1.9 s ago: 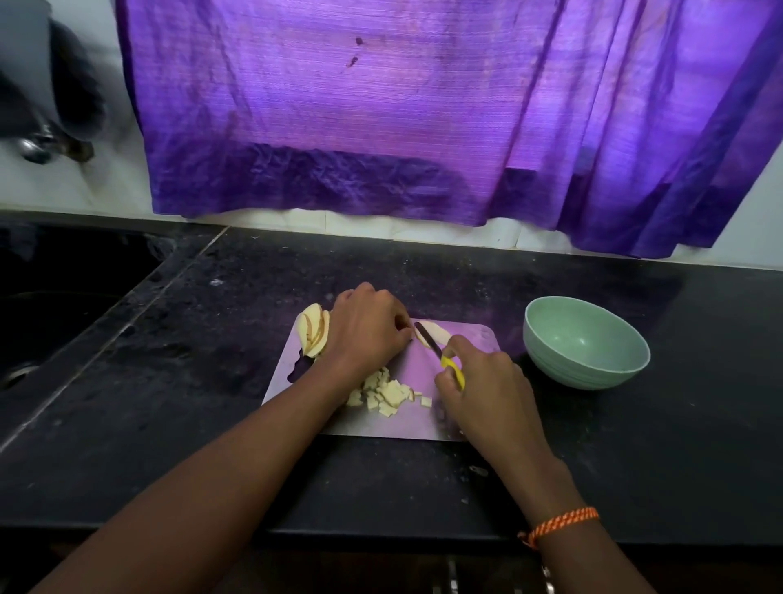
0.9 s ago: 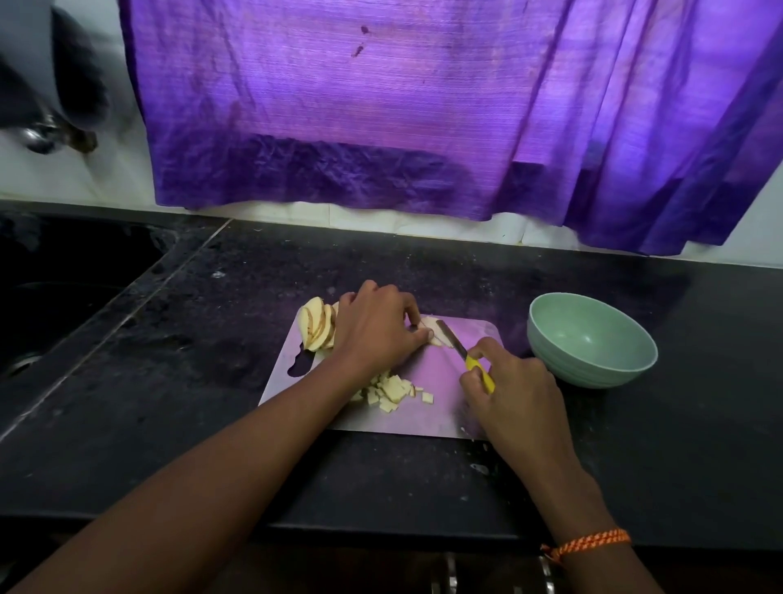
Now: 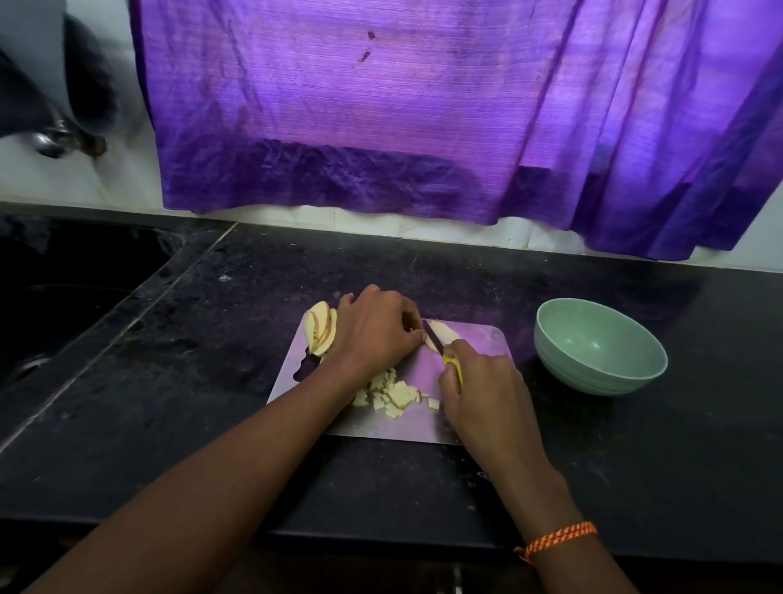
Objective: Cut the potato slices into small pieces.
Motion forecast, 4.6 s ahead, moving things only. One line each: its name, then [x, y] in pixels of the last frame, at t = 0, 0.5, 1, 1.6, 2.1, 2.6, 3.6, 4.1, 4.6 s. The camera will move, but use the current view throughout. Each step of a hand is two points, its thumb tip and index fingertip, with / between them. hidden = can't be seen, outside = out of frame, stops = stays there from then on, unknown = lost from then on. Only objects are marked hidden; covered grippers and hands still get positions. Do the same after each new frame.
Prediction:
yellow-handled knife: [445, 355] [450, 363] [483, 386] [479, 354] [488, 359] [478, 363] [473, 360] [477, 373] [484, 361]
left hand: [422, 328]/[415, 327] [424, 327]/[414, 327] [422, 328]/[415, 329] [426, 329]/[448, 316] [445, 328]/[434, 315] [420, 320]/[427, 309] [450, 328]/[440, 309] [448, 330]/[434, 318] [440, 329]/[430, 312]
right hand: [451, 353]/[450, 333] [456, 364]/[450, 348] [490, 402]/[487, 389] [486, 361]/[486, 351] [499, 363]/[499, 349] [480, 365]/[484, 340] [476, 364]/[477, 350] [483, 375]/[480, 361] [489, 370]/[490, 342]

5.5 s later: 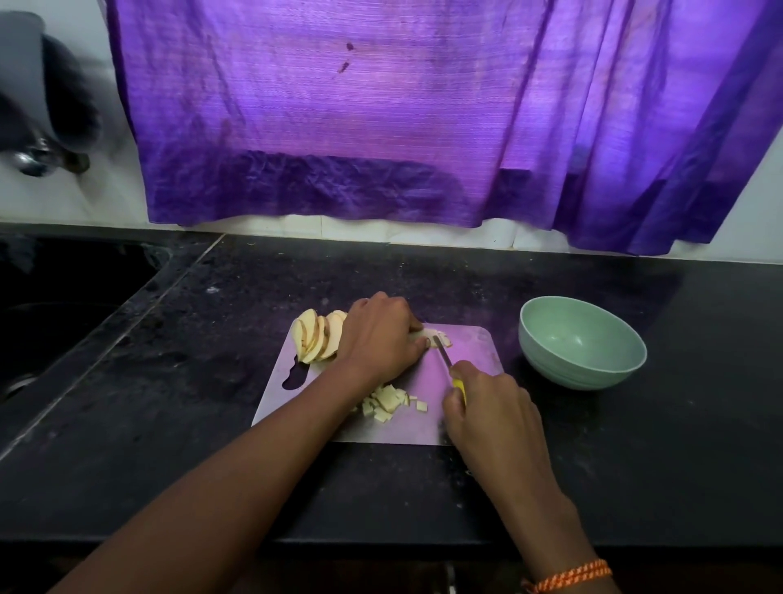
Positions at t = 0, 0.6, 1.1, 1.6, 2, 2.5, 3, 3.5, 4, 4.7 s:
yellow-handled knife: [454, 377] [442, 356] [440, 363] [456, 376] [436, 358] [443, 375] [435, 358] [427, 360] [446, 377] [429, 368]
left hand: [427, 329]/[417, 316] [421, 327]/[413, 313] [420, 331]/[412, 323] [417, 328]/[411, 317] [420, 326]/[411, 316] [418, 325]/[411, 316] [408, 325]/[400, 317] [411, 325]/[402, 323] [403, 319]/[400, 319] [404, 329]/[395, 331]
right hand: [459, 383]/[456, 370] [446, 363]/[444, 336] [445, 368]/[440, 355] [455, 387]/[454, 361] [442, 362]/[436, 343] [450, 378]/[445, 363] [438, 365]/[436, 340] [433, 360]/[428, 343] [448, 385]/[448, 354] [433, 372]/[427, 351]

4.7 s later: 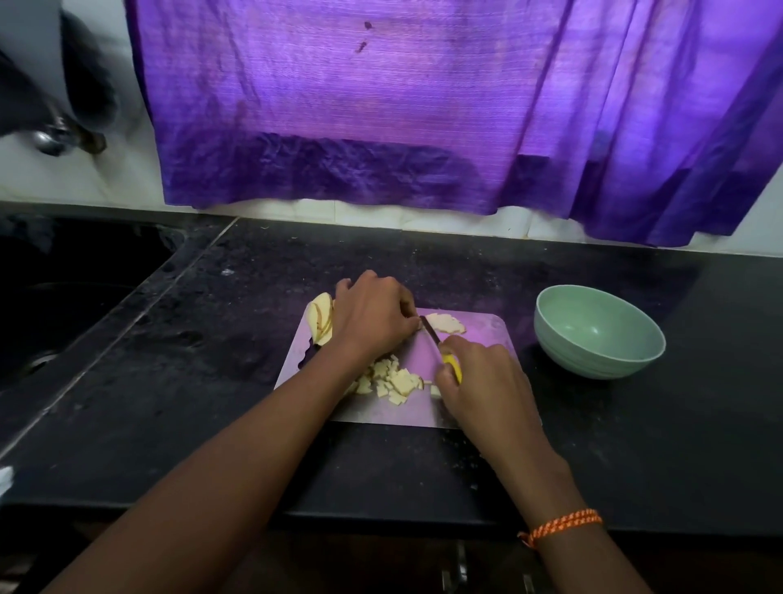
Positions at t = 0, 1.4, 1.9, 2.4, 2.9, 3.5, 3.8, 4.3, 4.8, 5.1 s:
yellow-handled knife: [444, 353] [483, 342] [473, 352] [476, 358] [476, 361] [465, 347] [463, 348] [470, 341] [499, 330] [488, 334]
oval potato slice: [442, 323] [445, 328] [434, 368] [434, 368] [434, 368] [434, 368] [434, 368] hidden hidden hidden
narrow potato slice: hidden hidden hidden [390, 335] [390, 335] [393, 326] [394, 324] [384, 297] [432, 338] [433, 340]
left hand: [418, 314]/[409, 316] [423, 315]/[438, 311] [416, 295]/[425, 310] [417, 308]/[421, 314] [398, 317]/[409, 329] [389, 342]/[405, 308] [391, 343]/[404, 308] [390, 306]/[398, 299] [432, 312]/[439, 281] [434, 334]/[427, 317]
right hand: [448, 357]/[442, 336] [499, 357]/[489, 333] [500, 373]/[473, 350] [492, 376]/[479, 358] [502, 375]/[476, 358] [503, 367]/[472, 341] [503, 362]/[473, 337] [507, 363]/[481, 335] [536, 348]/[513, 322] [516, 364]/[501, 337]

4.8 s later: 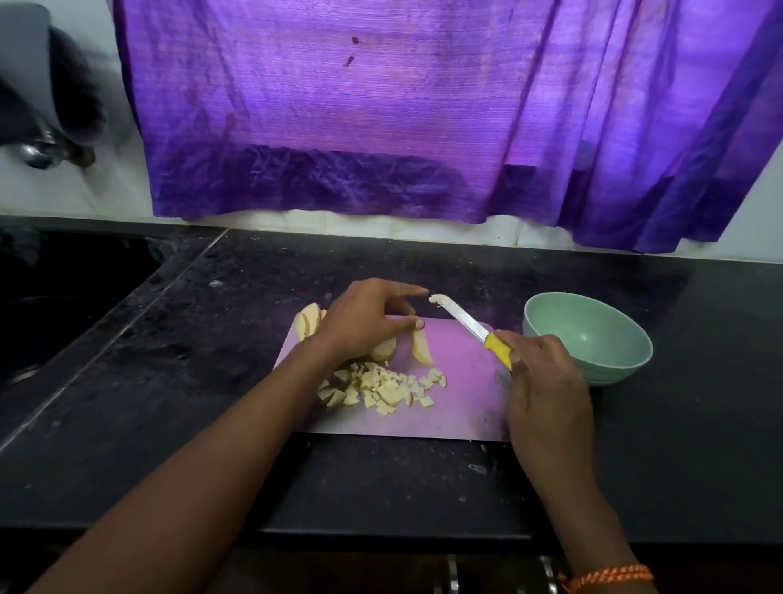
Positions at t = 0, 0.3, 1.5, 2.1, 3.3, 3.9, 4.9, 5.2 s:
yellow-handled knife: [486, 338] [476, 342] [460, 339] [443, 350] [443, 344] [449, 368] [436, 354] [438, 359]
left hand: [421, 321]/[427, 290] [423, 342]/[416, 326] [430, 338]/[420, 317] [425, 329]/[425, 325] [430, 328]/[422, 329] [428, 331]/[417, 329] [424, 327]/[415, 324] [422, 325]/[417, 323]
right hand: [523, 355]/[500, 330] [504, 372]/[489, 345] [475, 354]/[469, 329] [449, 357]/[448, 337] [451, 353]/[447, 327] [449, 375]/[447, 355] [443, 361]/[440, 334] [442, 366]/[439, 344]

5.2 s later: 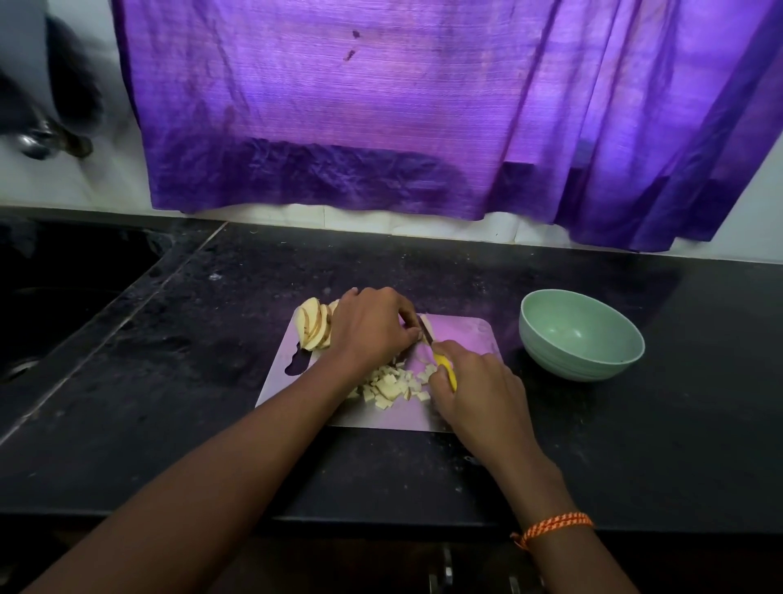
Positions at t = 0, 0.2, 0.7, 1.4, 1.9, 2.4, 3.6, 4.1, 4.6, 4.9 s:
yellow-handled knife: [436, 354] [446, 370] [467, 351] [464, 357] [467, 352] [464, 352] [463, 376] [446, 351] [458, 370] [454, 349]
left hand: [420, 321]/[415, 319] [422, 322]/[414, 319] [411, 318]/[424, 304] [427, 324]/[423, 319] [434, 322]/[426, 312] [438, 324]/[434, 316] [428, 318]/[423, 312] [421, 316]/[416, 307] stops
right hand: [440, 361]/[437, 339] [449, 380]/[447, 356] [476, 369]/[472, 338] [466, 365]/[466, 333] [472, 362]/[475, 330] [468, 363]/[471, 329] [470, 389]/[467, 356] [453, 361]/[449, 336] [461, 378]/[460, 351] [459, 362]/[462, 329]

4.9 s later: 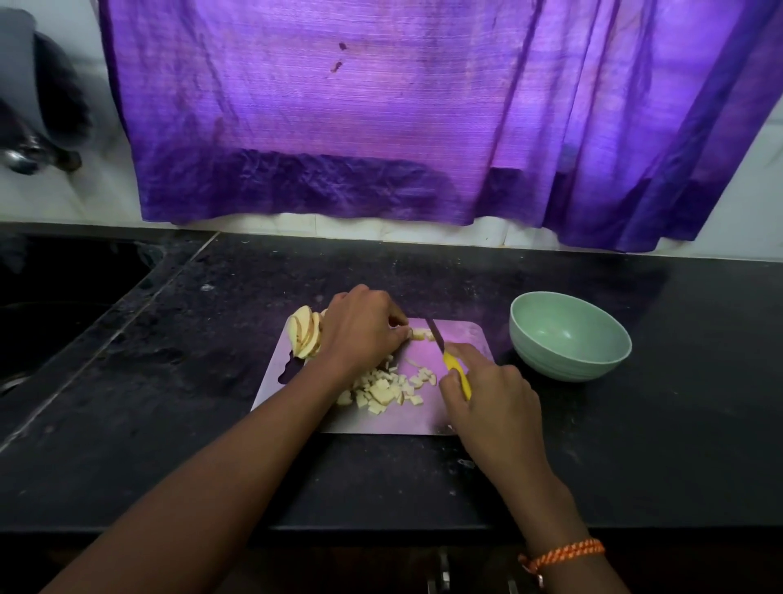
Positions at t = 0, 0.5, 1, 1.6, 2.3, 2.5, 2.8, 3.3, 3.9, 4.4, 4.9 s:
yellow-handled knife: [445, 353] [431, 358] [446, 359] [429, 360] [427, 354] [425, 360] [441, 379] [469, 350] [453, 366] [435, 378] [447, 358]
narrow potato slice: [422, 334] [425, 336] [424, 335] [426, 335] [423, 335] [425, 334] [424, 334] [424, 336] [414, 357] hidden hidden
left hand: [413, 321]/[405, 314] [412, 325]/[400, 319] [408, 321]/[400, 315] [409, 321]/[398, 316] [394, 314]/[392, 315] [404, 321]/[395, 321] [405, 323]/[394, 325] [403, 313]/[411, 309] [391, 324]/[408, 339] [370, 337]/[379, 326] [375, 326]/[383, 314]
right hand: [451, 366]/[452, 333] [434, 367]/[434, 342] [454, 374]/[453, 341] [434, 368]/[431, 342] [437, 367]/[433, 337] [431, 371]/[428, 341] [446, 391]/[439, 361] [482, 356]/[482, 345] [468, 369]/[461, 363] [456, 385]/[447, 371] [470, 369]/[465, 355]

